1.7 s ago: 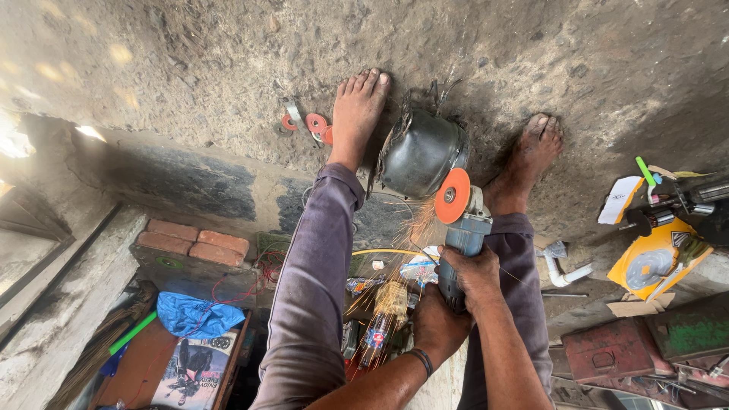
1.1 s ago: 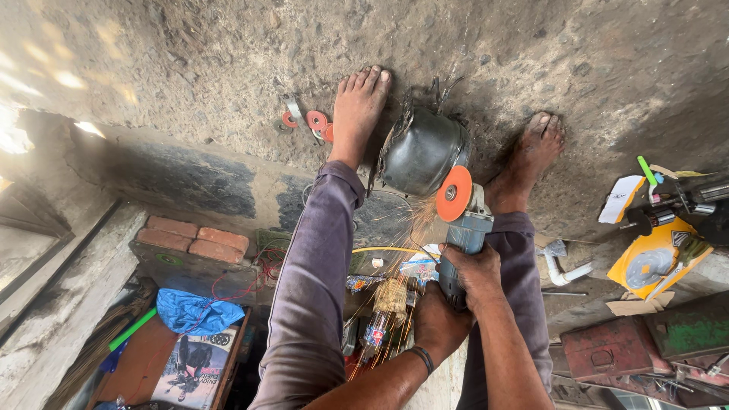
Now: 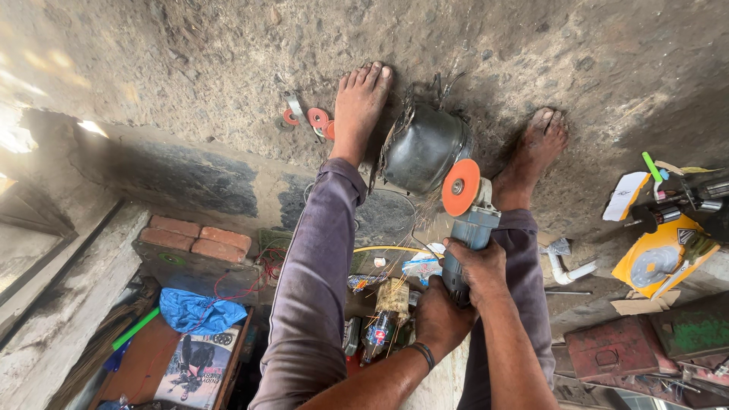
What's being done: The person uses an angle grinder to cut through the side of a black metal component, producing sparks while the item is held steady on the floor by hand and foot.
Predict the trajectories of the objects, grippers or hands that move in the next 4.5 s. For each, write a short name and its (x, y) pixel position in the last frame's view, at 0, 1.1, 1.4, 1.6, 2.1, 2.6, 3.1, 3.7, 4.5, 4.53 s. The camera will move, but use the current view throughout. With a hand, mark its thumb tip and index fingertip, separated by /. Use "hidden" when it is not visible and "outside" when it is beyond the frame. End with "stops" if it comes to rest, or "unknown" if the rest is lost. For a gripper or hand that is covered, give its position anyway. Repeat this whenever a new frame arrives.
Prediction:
blue angle grinder with orange disc: (473, 223) (468, 234) (461, 234) stops
left hand: (480, 305)/(446, 289) (469, 306)/(439, 286) (465, 305)/(435, 290) (463, 308)/(434, 292) stops
right hand: (447, 243)/(454, 237) (440, 251)/(454, 241) (436, 251)/(447, 243) (434, 253)/(446, 244) stops

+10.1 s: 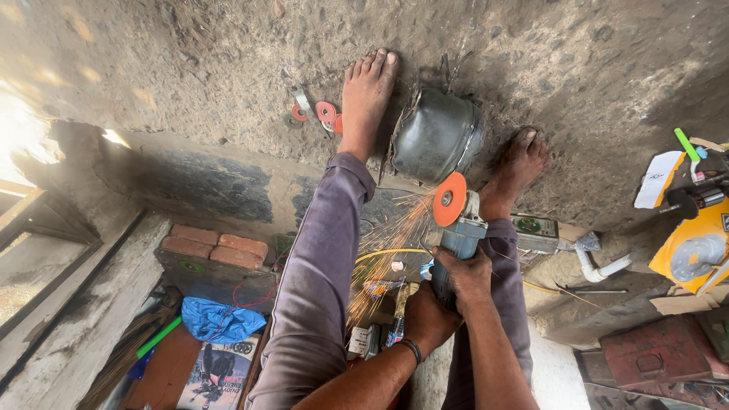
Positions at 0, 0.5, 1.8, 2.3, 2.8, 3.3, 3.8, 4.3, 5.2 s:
blue angle grinder with orange disc: (461, 231) (462, 232) (462, 231) (461, 233) (460, 232) (460, 232) (460, 232) (460, 233) (486, 220)
left hand: (470, 310)/(440, 294) (469, 310)/(440, 294) (470, 309)/(442, 289) (468, 311)/(439, 295) (468, 313)/(439, 293) (469, 313)/(442, 293) (470, 312)/(443, 292) (469, 313)/(441, 296) (487, 300)/(456, 282)
right hand: (434, 250)/(447, 242) (434, 251)/(447, 242) (434, 253)/(449, 245) (434, 253)/(448, 246) (434, 251)/(447, 245) (434, 252)/(447, 245) (434, 252)/(448, 245) (433, 253)/(447, 245) (457, 237)/(469, 232)

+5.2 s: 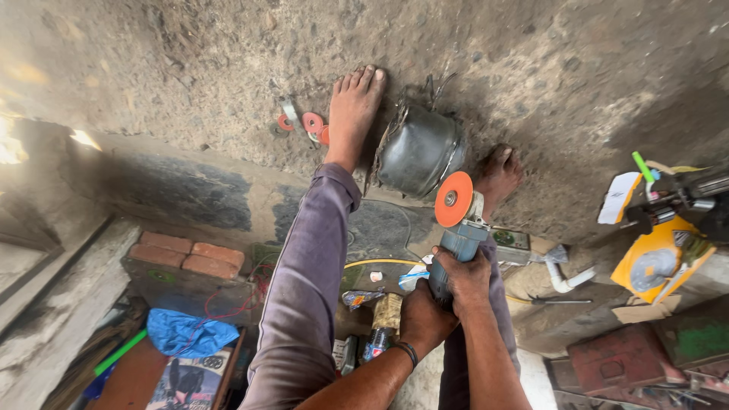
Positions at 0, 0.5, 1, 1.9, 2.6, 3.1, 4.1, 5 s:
blue angle grinder with orange disc: (464, 233) (468, 227) (469, 227) (473, 221) stops
left hand: (464, 310)/(435, 293) (471, 302)/(439, 286) (472, 301)/(440, 287) (476, 300)/(442, 284) (481, 299)/(452, 288) (480, 300)/(446, 283) stops
right hand: (436, 250)/(447, 245) (441, 244)/(453, 236) (441, 244)/(455, 234) (447, 240)/(458, 232) stops

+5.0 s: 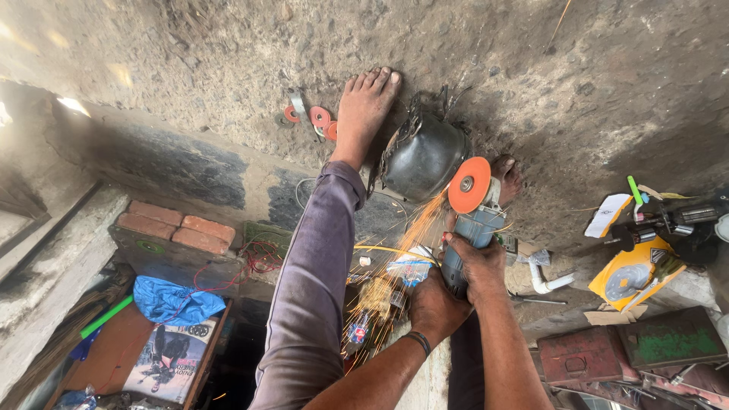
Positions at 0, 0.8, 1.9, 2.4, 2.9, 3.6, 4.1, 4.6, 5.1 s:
blue angle grinder with orange disc: (476, 220) (476, 218) (474, 217) (480, 216) (474, 213) (474, 213) (481, 211) (472, 203) (470, 205)
left hand: (477, 301)/(445, 280) (476, 296)/(441, 279) (477, 293)/(452, 280) (477, 291)/(443, 274) (472, 286)/(438, 270) (471, 287)/(440, 271) (467, 283)/(438, 265) (465, 275)/(434, 257) (464, 275)/(431, 258)
right hand: (447, 240)/(457, 232) (449, 236)/(457, 226) (447, 235)/(455, 227) (452, 231)/(459, 222) (447, 228)/(456, 218) (447, 228)/(456, 221) (453, 223)/(460, 213) (445, 215)/(455, 209) (442, 218)/(452, 212)

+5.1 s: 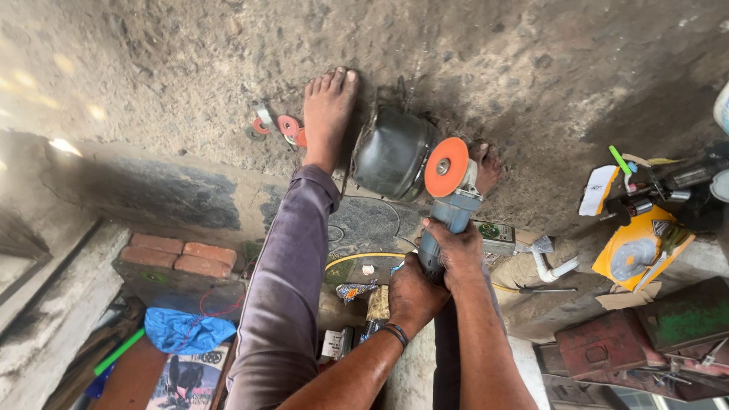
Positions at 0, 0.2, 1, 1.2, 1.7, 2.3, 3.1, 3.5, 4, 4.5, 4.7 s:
blue angle grinder with orange disc: (453, 207) (454, 208) (451, 208) (450, 207) (449, 207) (448, 205) (449, 203) (450, 204) (462, 200) (500, 189) (509, 188)
left hand: (455, 281)/(420, 266) (452, 283)/(420, 267) (455, 286)/(424, 269) (455, 286)/(424, 270) (454, 285)/(423, 270) (455, 281)/(428, 274) (456, 278)/(429, 271) (457, 280)/(437, 274) (462, 278)/(429, 263) (482, 274)/(445, 248) (492, 270)/(455, 248)
right hand: (425, 223)/(436, 216) (426, 223)/(436, 217) (424, 224)/(435, 218) (424, 225)/(435, 217) (424, 224)/(435, 215) (422, 222)/(434, 215) (424, 221)/(435, 213) (424, 222)/(437, 214) (434, 218)/(445, 207) (467, 209)/(483, 195) (477, 207)/(494, 194)

